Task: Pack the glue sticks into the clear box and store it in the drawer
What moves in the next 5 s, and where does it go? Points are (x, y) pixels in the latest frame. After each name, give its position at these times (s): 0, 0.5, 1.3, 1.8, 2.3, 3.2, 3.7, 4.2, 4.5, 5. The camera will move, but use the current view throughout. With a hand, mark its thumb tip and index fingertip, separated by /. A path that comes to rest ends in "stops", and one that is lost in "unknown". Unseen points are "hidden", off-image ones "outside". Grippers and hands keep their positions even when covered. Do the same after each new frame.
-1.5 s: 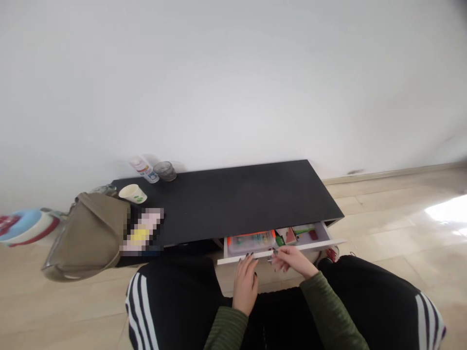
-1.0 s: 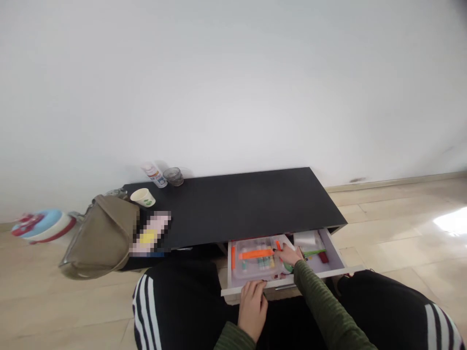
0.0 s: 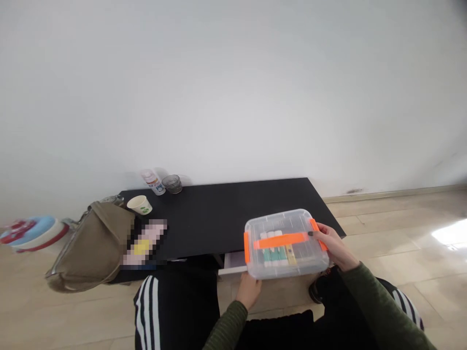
white-fronted drawer: (252, 266) (273, 256) stops
clear box with orange latches: (285, 249) (261, 218) (260, 213) (263, 213) (260, 209) (241, 203) (239, 201) (235, 203) stops
clear lid with orange handle: (285, 241) (262, 209) (259, 207) (263, 209) (269, 201) (302, 204) stops
green glue stick: (266, 249) (246, 217) (245, 210) (245, 210) (248, 205) (226, 211) stops
green glue stick: (274, 248) (252, 217) (251, 209) (251, 209) (259, 208) (241, 207) (241, 207) (236, 212) (239, 199) (268, 235)
green glue stick: (281, 247) (258, 216) (257, 207) (257, 207) (265, 205) (246, 202) (242, 204) (238, 205) (239, 189) (269, 226)
yellow glue stick: (290, 253) (264, 217) (267, 212) (267, 212) (270, 206) (251, 201) stops
left hand: (256, 279)/(263, 269) (237, 207)/(235, 208) (236, 200)/(238, 203) (237, 200)/(241, 202) (231, 196)/(236, 200) (204, 209)/(205, 203) (235, 219)/(238, 218) (238, 222)/(237, 222) (229, 214)/(230, 202) (265, 226)/(263, 223)
right hand: (308, 233)/(304, 230) (282, 207)/(281, 209) (282, 201)/(282, 205) (278, 196)/(276, 194) (292, 187)/(291, 182) (311, 225)/(299, 220) (241, 202)/(241, 201) (240, 218)/(240, 212) (242, 206)/(243, 193) (266, 234)/(269, 225)

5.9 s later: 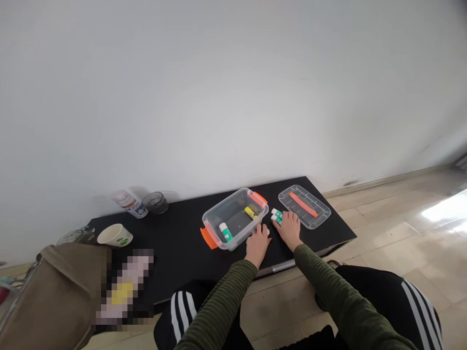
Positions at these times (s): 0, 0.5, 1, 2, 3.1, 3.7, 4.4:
green glue stick: (225, 232) (225, 232) (225, 232) (251, 237) (293, 212) (276, 212) (276, 216)
yellow glue stick: (250, 213) (250, 213) (250, 216) (249, 225) (294, 206) (279, 207) (281, 212)
white glue stick cap: (223, 227) (223, 227) (223, 227) (245, 236) hidden hidden hidden
yellow glue stick cap: (247, 210) (247, 210) (247, 214) (246, 224) (258, 235) (259, 234) hidden
left hand: (269, 240)/(266, 228) (275, 245)/(271, 228) (265, 256)/(262, 238) unknown
right hand: (275, 219)/(283, 214) (275, 211)/(272, 203) (231, 224)/(238, 220) (248, 236)/(247, 223) (288, 216)/(291, 207) (274, 216)/(279, 206) (278, 217)/(282, 214)

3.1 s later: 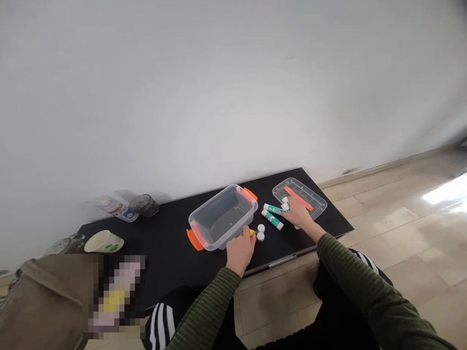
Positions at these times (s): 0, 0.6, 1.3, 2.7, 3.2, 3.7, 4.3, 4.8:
green glue stick: (287, 207) (269, 208) (269, 211) stops
yellow glue stick: (287, 200) (272, 203) (274, 208) (279, 210) stops
yellow glue stick cap: (251, 232) (252, 231) hidden (245, 221) stops
left hand: (253, 235)/(248, 235) (262, 238)/(249, 225) (260, 235)/(249, 224) (273, 293)/(277, 275) (235, 225)/(250, 258) (230, 221)/(243, 246) (251, 235)/(246, 229) (249, 231)/(246, 229)
right hand: (282, 211)/(285, 201) (268, 211)/(273, 201) (272, 212)/(276, 209) (282, 277)/(278, 278) (290, 232)/(287, 259) unknown

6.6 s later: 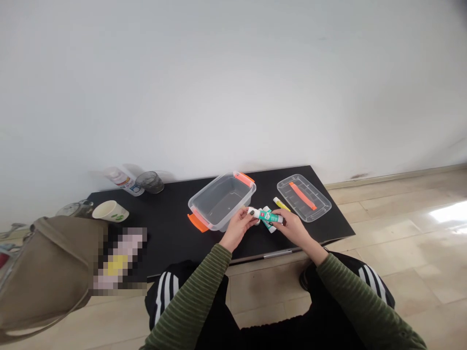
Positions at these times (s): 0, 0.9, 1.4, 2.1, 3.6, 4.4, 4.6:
green glue stick: (270, 217) (283, 206) stops
white glue stick cap: (257, 220) (257, 220) (256, 222) (256, 222) (259, 217) (270, 206) (270, 205)
white glue stick cap: (253, 211) (275, 200) stops
left hand: (254, 212)/(253, 211) (252, 218)/(257, 215) (256, 225)/(259, 223) (256, 225)/(258, 220) (259, 217)/(259, 214) (251, 221)/(255, 215) (252, 222)/(255, 217)
right hand: (273, 222)/(271, 216) (284, 213)/(285, 212) (283, 217)/(285, 214) (275, 220)/(279, 221) (272, 230)/(269, 230) (278, 218)/(281, 216) (273, 219)/(275, 216)

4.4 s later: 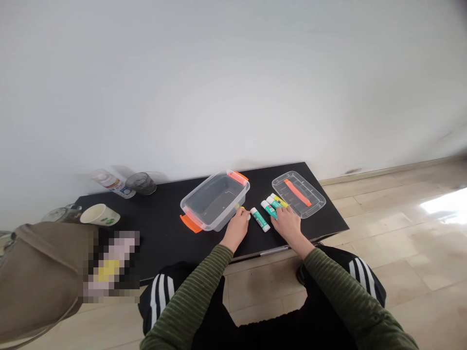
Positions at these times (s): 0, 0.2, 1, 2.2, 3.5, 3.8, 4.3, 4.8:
yellow glue stick: (280, 201) (280, 201) (280, 201) (280, 201) (277, 199) (277, 199) (263, 215) (267, 216)
white glue stick cap: (248, 216) (248, 217) (247, 211) (252, 217) (256, 208) stops
yellow glue stick cap: (241, 209) (241, 209) (241, 209) hidden (260, 230) (257, 227) (250, 211) (255, 214)
left hand: (246, 220)/(251, 214) (247, 221)/(250, 216) (244, 209)/(246, 212) (244, 215)/(250, 206) (259, 232)/(264, 229) (256, 230)/(261, 227) (249, 209)/(250, 212) (254, 213)/(255, 212)
right hand: (273, 216)/(277, 214) (268, 217)/(270, 214) (267, 226)/(268, 223) (264, 230)/(267, 228) (281, 203)/(282, 204) (281, 203)/(281, 202) (269, 221)/(265, 215) (270, 221)/(264, 215)

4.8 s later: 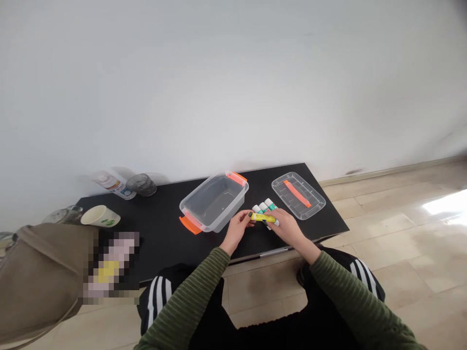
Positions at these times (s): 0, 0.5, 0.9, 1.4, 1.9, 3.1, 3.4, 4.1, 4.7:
clear box with orange latches: (213, 203) (213, 203) (213, 203) (220, 211) (224, 225) stops
green glue stick: (257, 209) (257, 209) (257, 209) (257, 209) (257, 209) (261, 219) (273, 203) (246, 222) (223, 239)
yellow glue stick: (266, 218) (264, 221) (259, 222) (253, 220) (209, 248) (214, 254) stops
white glue stick cap: (256, 208) (256, 208) (256, 208) (256, 208) (256, 208) (256, 211) (273, 190) (242, 213) (216, 231)
yellow glue stick cap: (255, 216) (253, 218) (249, 217) (242, 212) hidden (207, 249) stops
left hand: (253, 214)/(254, 213) (254, 217)/(255, 214) (218, 207)/(214, 198) (195, 222)/(190, 207) (200, 239)/(193, 220) stops
right hand: (269, 222)/(263, 216) (267, 226)/(263, 221) (264, 223)/(262, 225) (254, 226)/(253, 219) (214, 248)/(216, 243) (265, 225)/(267, 223) (271, 213)/(274, 210) unknown

